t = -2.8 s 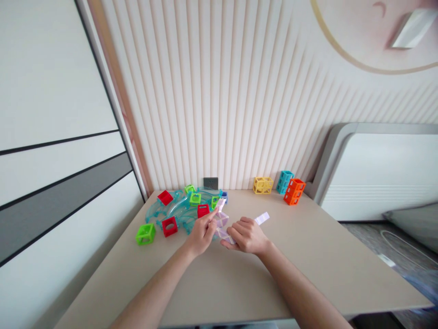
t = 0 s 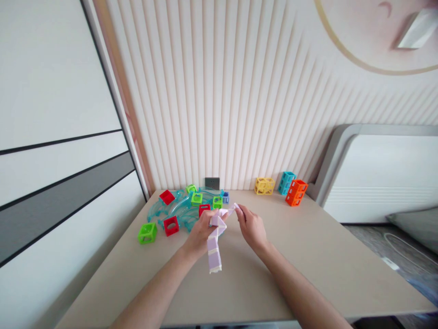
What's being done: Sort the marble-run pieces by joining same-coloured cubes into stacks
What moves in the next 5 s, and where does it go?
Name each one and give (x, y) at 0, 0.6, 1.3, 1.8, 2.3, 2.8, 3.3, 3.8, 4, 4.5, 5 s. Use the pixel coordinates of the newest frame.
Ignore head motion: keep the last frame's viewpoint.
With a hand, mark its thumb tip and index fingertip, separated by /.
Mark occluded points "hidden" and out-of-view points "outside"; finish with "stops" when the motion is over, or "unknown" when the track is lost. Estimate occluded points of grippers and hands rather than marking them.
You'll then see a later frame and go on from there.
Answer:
lilac twist snake puzzle: (219, 224) (207, 207) (220, 224) (222, 219) (223, 217) (226, 223) (226, 218) (231, 236) (232, 233) (233, 234) hidden
left hand: (221, 226)/(224, 215) (206, 214)/(206, 199) (224, 229)/(224, 211) (222, 225)/(223, 209) (225, 227)/(225, 211) (229, 245)/(233, 225) (229, 233)/(214, 200) (221, 230)/(228, 218) (218, 229)/(226, 216) (224, 234)/(230, 214) unknown
right hand: (237, 209)/(234, 207) (239, 211)/(239, 218) (240, 214)/(233, 237) (242, 210)/(230, 233) (239, 207)/(232, 216) (235, 208)/(238, 234) (236, 209)/(235, 230) (251, 204)/(238, 201) (239, 209)/(230, 213) (236, 209)/(235, 223) (243, 203)/(233, 204)

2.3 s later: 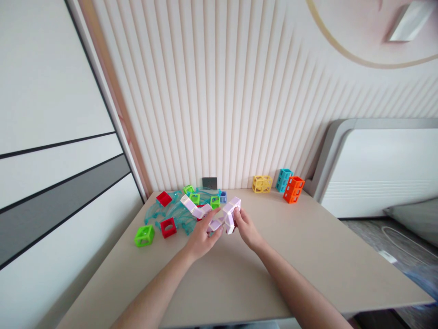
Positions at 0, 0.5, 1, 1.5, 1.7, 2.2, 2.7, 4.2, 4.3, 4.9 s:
lilac twist snake puzzle: (219, 218) (222, 224) (221, 218) (226, 236) (227, 233) (228, 234) hidden (198, 187) stops
orange cube: (296, 183) (296, 183) (296, 183) (296, 183) (296, 183) (296, 183) (296, 183) (293, 183) (283, 181) (203, 229)
orange cube: (294, 191) (294, 191) (294, 191) (294, 191) (294, 191) (294, 191) (294, 191) (291, 191) (280, 189) (222, 222)
orange cube: (291, 197) (291, 197) (291, 197) (291, 197) (291, 197) (291, 197) (291, 197) (288, 198) (279, 196) (228, 215)
left hand: (221, 227)/(221, 211) (226, 245)/(230, 225) (225, 233)/(210, 200) (217, 230)/(225, 218) (214, 229)/(223, 216) (219, 234)/(226, 214) unknown
right hand: (235, 207)/(229, 215) (231, 208)/(235, 233) (232, 209)/(232, 229) (246, 203)/(234, 200) (235, 209)/(226, 213) (232, 209)/(231, 223) (239, 203)/(230, 204) (283, 194)/(292, 193) (275, 194)/(282, 190) (231, 224)/(226, 215)

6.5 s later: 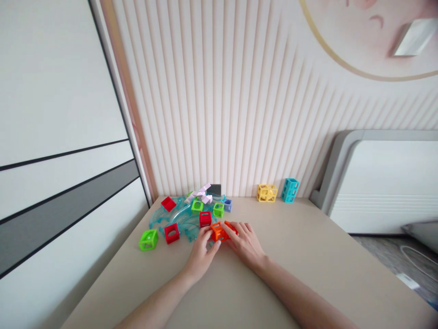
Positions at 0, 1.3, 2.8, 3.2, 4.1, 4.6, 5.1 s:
orange cube: hidden hidden (189, 292) (178, 187) (179, 191) stops
orange cube: (218, 232) (189, 246) stops
orange cube: (230, 231) (234, 223) (232, 222) (232, 222) (232, 225) hidden hidden
pair of yellow cubes: (262, 193) (262, 193) (262, 193) (262, 193) (261, 196) (226, 212) (217, 229)
yellow cube: hidden hidden hidden hidden (270, 192) (241, 203) (233, 220)
yellow cube: (272, 194) (272, 194) (272, 194) (272, 194) (270, 197) (241, 216) (233, 237)
left hand: (219, 240)/(220, 230) (182, 266)/(182, 264) (173, 291)/(187, 284) (181, 192)/(184, 186) (185, 192)/(188, 189) (227, 233)/(220, 199) (224, 250)/(214, 209)
right hand: (227, 237)/(220, 223) (233, 228)/(231, 216) (233, 230)/(230, 220) (234, 231)/(230, 219) (262, 194)/(267, 193) (242, 222)/(249, 222) (231, 251)/(238, 211)

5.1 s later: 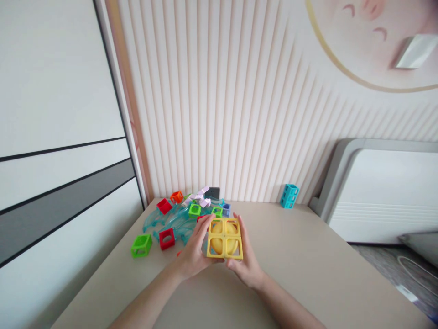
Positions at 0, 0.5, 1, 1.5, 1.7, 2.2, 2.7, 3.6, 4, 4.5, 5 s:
yellow cube: (234, 248) (240, 251) (239, 252) (240, 251) (240, 251) (241, 248) (240, 243) (240, 238) (240, 241) (242, 246) (242, 245)
left hand: (223, 260)/(213, 215) (221, 266)/(214, 219) (222, 269)/(212, 219) (217, 268)/(211, 220) (213, 268)/(213, 222) (208, 259)/(213, 221) (206, 244)/(216, 221) (205, 228)/(217, 219) stops
right hand: (231, 263)/(238, 218) (241, 260)/(242, 219) (238, 261)/(239, 222) (246, 254)/(239, 221) (246, 254)/(241, 220) (250, 245)/(240, 218) (249, 234)/(237, 217) (250, 225)/(234, 218) (250, 226)/(232, 218) stops

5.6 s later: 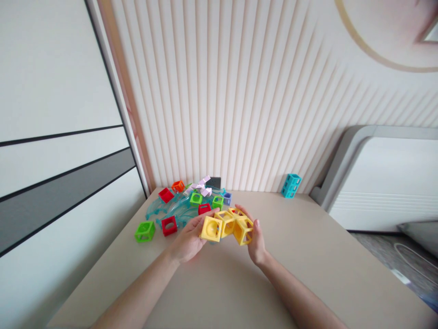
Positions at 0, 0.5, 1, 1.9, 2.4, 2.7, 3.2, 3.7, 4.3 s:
pair of yellow cubes: (217, 227) (218, 226) (219, 226) (205, 206) (178, 198) (185, 200) (186, 197) (183, 200) (183, 200)
yellow cube: (236, 216) (237, 213) (239, 212) (238, 208) (237, 210) (237, 211) (234, 213) (221, 230) (166, 203)
yellow cube: (244, 231) (243, 229) (244, 229) (238, 223) (237, 226) (237, 226) (235, 231) (230, 253) (255, 209)
left hand: (207, 219)/(218, 209) (208, 219)/(218, 209) (208, 218)/(217, 210) (197, 202)/(203, 196) (179, 197)/(179, 187) (186, 204)/(187, 189) (194, 205)/(196, 193) (220, 236)/(222, 221) (168, 200)/(167, 201)
right hand: (256, 218)/(237, 207) (253, 222)/(239, 208) (247, 223)/(243, 204) (233, 226)/(245, 201) (230, 232)/(243, 203) (229, 232)/(243, 203) (225, 239)/(240, 203) (224, 266)/(221, 228) (251, 208)/(250, 201)

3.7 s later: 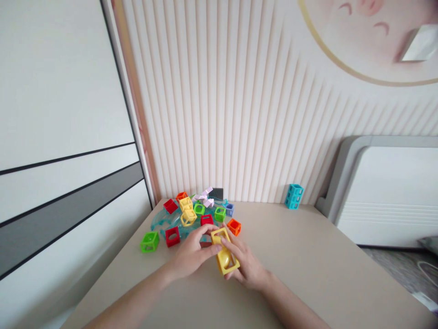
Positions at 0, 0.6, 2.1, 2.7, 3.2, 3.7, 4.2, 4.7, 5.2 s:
yellow cube: (220, 239) (170, 213) (167, 214) (163, 219) stops
yellow cube: (228, 260) (254, 219) (245, 216) stops
stack of teal cubes: (294, 196) (294, 196) (288, 196) (220, 224) (214, 225) (224, 237) (219, 230) (221, 230) (227, 230)
left hand: (220, 246)/(223, 231) (172, 211)/(171, 211) (175, 209)/(174, 200) (221, 228)/(223, 213) (211, 230)/(214, 218) (221, 240)/(223, 222) (215, 232)/(217, 218) (215, 235)/(215, 216) (219, 244)/(219, 219)
right hand: (224, 277)/(221, 238) (251, 218)/(252, 211) (283, 197)/(290, 197) (228, 232)/(229, 220) (231, 240)/(232, 225) (232, 237)/(238, 220) (234, 235)/(230, 232) (233, 242)/(227, 247) (233, 243)/(225, 230)

